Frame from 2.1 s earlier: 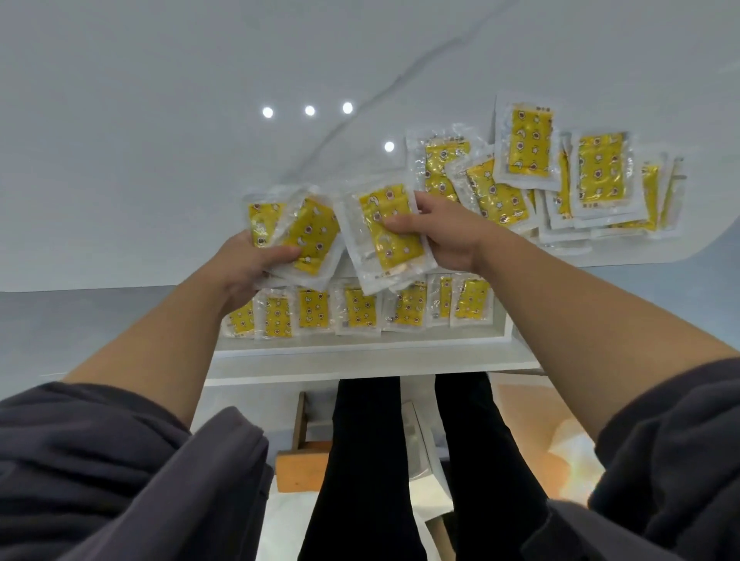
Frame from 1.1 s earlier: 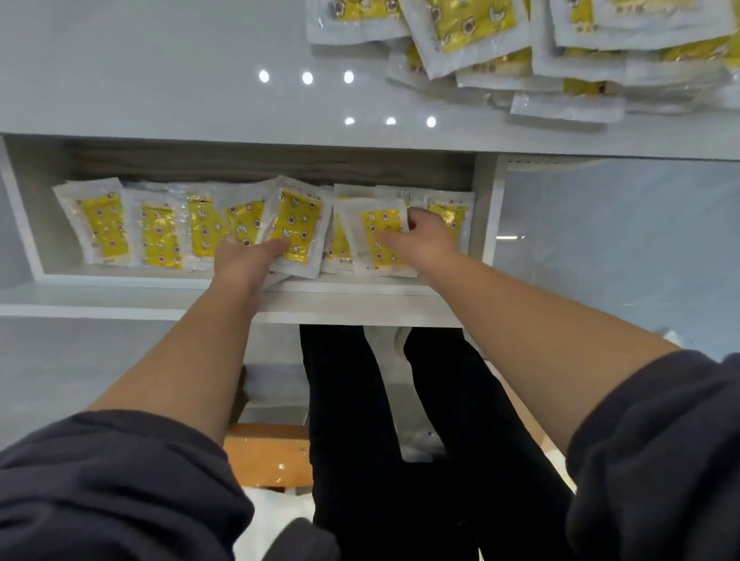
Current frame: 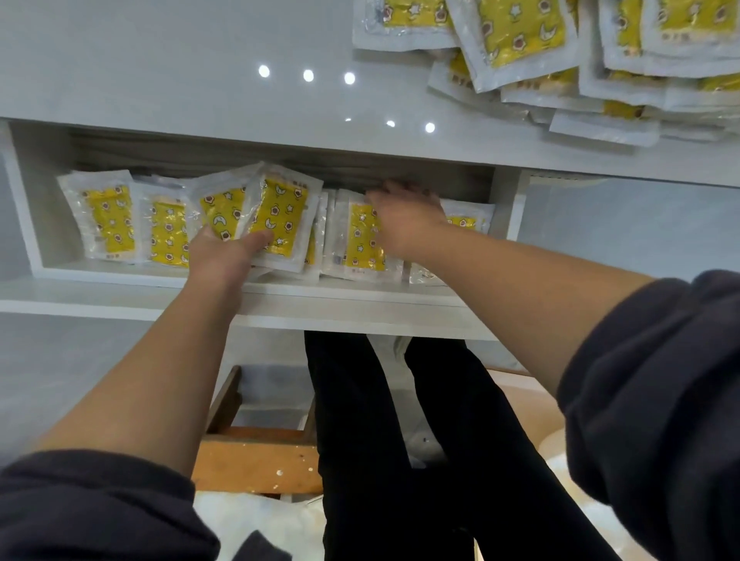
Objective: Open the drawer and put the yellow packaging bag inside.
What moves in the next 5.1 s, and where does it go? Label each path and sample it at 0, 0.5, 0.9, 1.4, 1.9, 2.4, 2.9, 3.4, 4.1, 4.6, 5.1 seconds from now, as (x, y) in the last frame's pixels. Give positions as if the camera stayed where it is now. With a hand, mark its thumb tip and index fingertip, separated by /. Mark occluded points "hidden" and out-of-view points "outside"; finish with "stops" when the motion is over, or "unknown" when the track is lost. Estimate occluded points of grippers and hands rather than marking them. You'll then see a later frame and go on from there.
yellow packet with white border: (281, 216) (330, 225) (407, 244) (418, 238) (416, 240) stops
yellow packet with white border: (225, 213) (278, 213) (318, 229) (336, 233) stops
bunch of yellow packets: (480, 25) (480, 25) (480, 25) (480, 25) (480, 25) (480, 25) (480, 25) (455, 13) (341, 29) (328, 42) (217, 69)
left hand: (278, 221)/(233, 220) (320, 230)/(287, 222) (321, 221)/(318, 222) (327, 242)/(300, 175) (329, 259)/(350, 187) (343, 212)/(341, 200) outside outside outside outside (156, 15)/(117, 29)
right hand: (386, 227)/(370, 190) (352, 208)/(351, 211) (423, 224)/(422, 219) (421, 240)/(426, 170) (426, 259)/(399, 190) (424, 221)/(422, 180) (523, 27)/outside (549, 3)/outside outside outside outside

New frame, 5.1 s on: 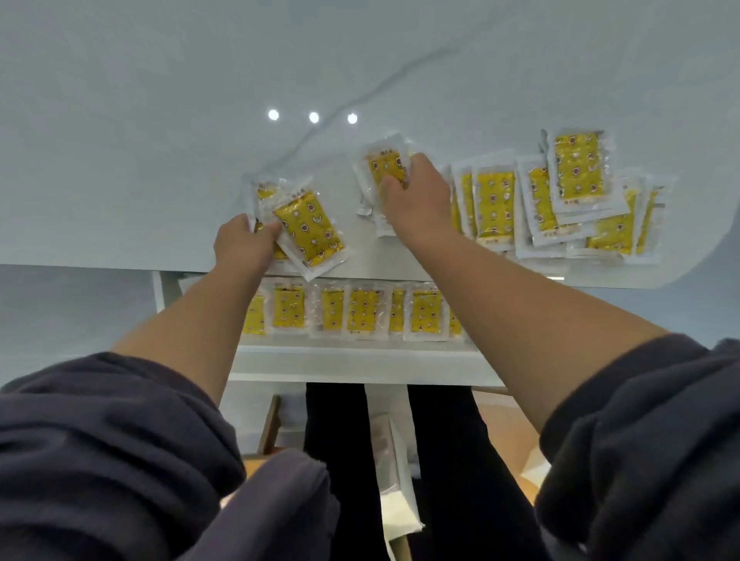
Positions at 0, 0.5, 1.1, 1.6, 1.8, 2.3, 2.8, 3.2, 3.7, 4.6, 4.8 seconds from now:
bunch of yellow packets: (299, 227) (272, 236) (313, 313) (358, 311) (361, 310) (252, 316) (233, 306) (232, 304) stops
bunch of yellow packets: (390, 176) (349, 210) (381, 298) (418, 310) (412, 309) (364, 305) (306, 305) (303, 306) (303, 307) (296, 301) (296, 301)
left hand: (277, 218)/(262, 235) (246, 224)/(238, 238) (307, 313)/(305, 299) (355, 310)/(343, 295) (355, 302)/(339, 302) (253, 314)/(236, 308) (224, 305)/(200, 298) (244, 306)/(225, 261) (243, 304)/(229, 264) (355, 313)/(349, 263) (360, 321)/(373, 272)
right hand: (394, 175)/(400, 180) (349, 198)/(355, 204) (378, 289)/(376, 282) (420, 306)/(420, 298) (416, 311)/(424, 304) (370, 303)/(373, 303) (315, 301)/(333, 281) (289, 304)/(290, 262) (293, 300)/(294, 261) (376, 318)/(382, 268) (398, 327)/(395, 271)

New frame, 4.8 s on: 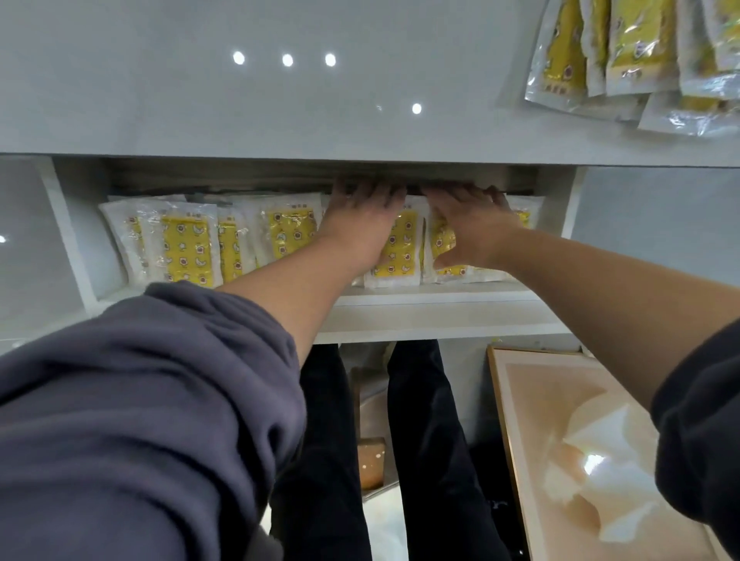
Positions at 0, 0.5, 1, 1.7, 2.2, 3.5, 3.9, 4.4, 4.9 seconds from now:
yellow packet with white border: (397, 243) (397, 243) (483, 247) (460, 244) (455, 237) stops
bunch of yellow packets: (636, 32) (636, 32) (636, 32) (636, 32) (636, 32) outside outside (271, 261) (284, 236)
bunch of yellow packets: outside outside outside outside outside outside outside (442, 174) (375, 223)
left hand: (379, 257)/(396, 184) (378, 230)/(387, 198) (446, 213)/(450, 210) (446, 254)/(445, 189) (522, 206)/(511, 191) outside/(585, 0) outside (297, 275)/(247, 262) (289, 238)/(258, 240)
right hand: (435, 263)/(426, 182) (461, 233)/(461, 170) (563, 201)/(541, 159) (493, 250)/(484, 187) (593, 197)/(566, 183) outside outside (441, 209)/(426, 203) (370, 242)/(382, 242)

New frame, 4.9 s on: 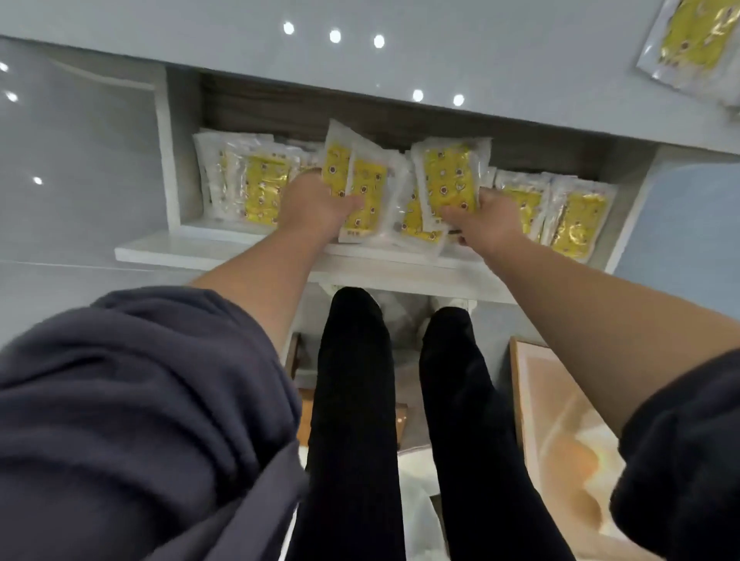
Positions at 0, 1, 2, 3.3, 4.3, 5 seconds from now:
bunch of yellow packets: (358, 187) (227, 178) (234, 184) (222, 173) stops
bunch of yellow packets: (446, 187) (299, 188) (295, 190) (304, 186) stops
left hand: (366, 189)/(332, 189) (207, 188)/(181, 195) (252, 198)/(262, 136) (291, 163)/(284, 134) (335, 174)/(322, 148) (403, 168)/(388, 145)
right hand: (439, 205)/(449, 208) (316, 224)/(329, 225) (309, 202)/(305, 138) (318, 160)/(328, 140) (362, 170)/(377, 161) (441, 173)/(453, 159)

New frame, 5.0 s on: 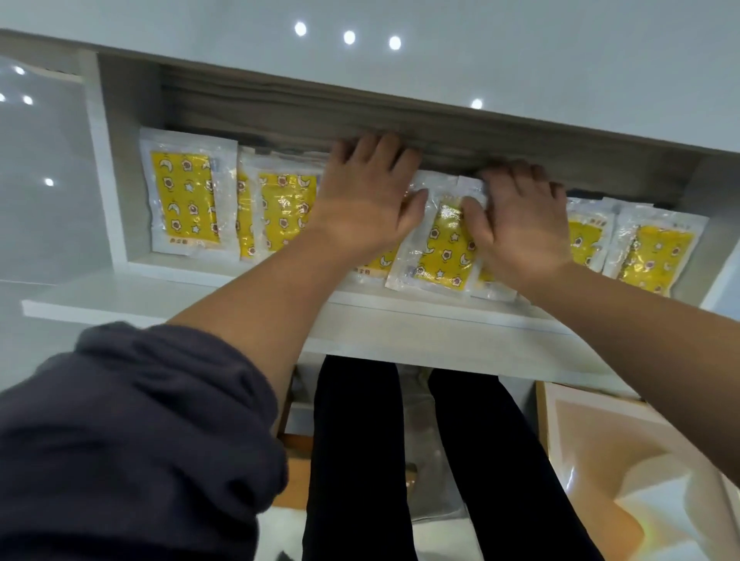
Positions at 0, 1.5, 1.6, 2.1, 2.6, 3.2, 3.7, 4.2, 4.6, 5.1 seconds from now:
bunch of yellow packets: hidden hidden outside outside outside outside outside outside outside (531, 254)
bunch of yellow packets: hidden hidden hidden outside outside outside hidden outside outside (716, 312)
left hand: (419, 190)/(400, 159) (518, 228)/(511, 195) (496, 226)/(512, 184) outside outside outside outside outside outside (531, 266)/(509, 259)
right hand: (469, 197)/(483, 178) (572, 210)/(568, 202) (598, 209)/(587, 193) outside outside outside outside outside outside (688, 315)/(688, 302)

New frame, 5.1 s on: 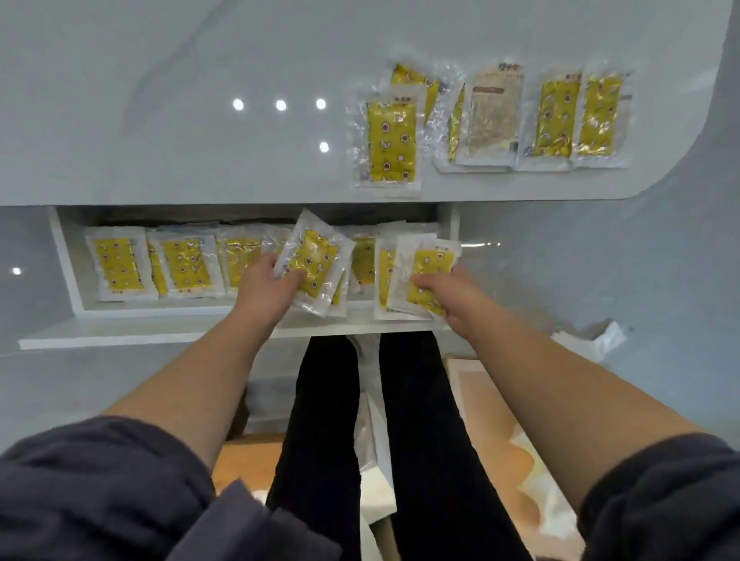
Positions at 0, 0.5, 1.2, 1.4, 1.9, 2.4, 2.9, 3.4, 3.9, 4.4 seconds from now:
bunch of yellow packets: (314, 263) (312, 261) (215, 262) stops
bunch of yellow packets: (424, 276) (412, 258) (428, 256) stops
yellow packet with clear border: (391, 140) (391, 140) (391, 140) (391, 140) (391, 140) (402, 148) (389, 142) (375, 140) (377, 159) (380, 157)
yellow packet with beige back: (493, 113) (493, 113) (493, 113) (493, 113) (493, 113) (483, 114) (532, 70) (503, 107) (475, 110) (450, 120)
left hand: (304, 269)/(297, 267) (299, 268)/(294, 269) (207, 259)/(181, 247) (311, 253)/(298, 220) (356, 247)/(354, 237) (416, 127)/(344, 99) (399, 110)/(356, 108) (383, 112)/(362, 121) (381, 131)/(357, 143) (381, 127)/(357, 141)
right hand: (402, 280)/(414, 274) (410, 265)/(420, 261) (317, 254)/(339, 244) (364, 249)/(374, 203) (396, 240)/(393, 221) (473, 116)/(523, 96) (553, 86)/(562, 80) (513, 99)/(528, 91) (455, 115)/(508, 76) (431, 140)/(483, 102)

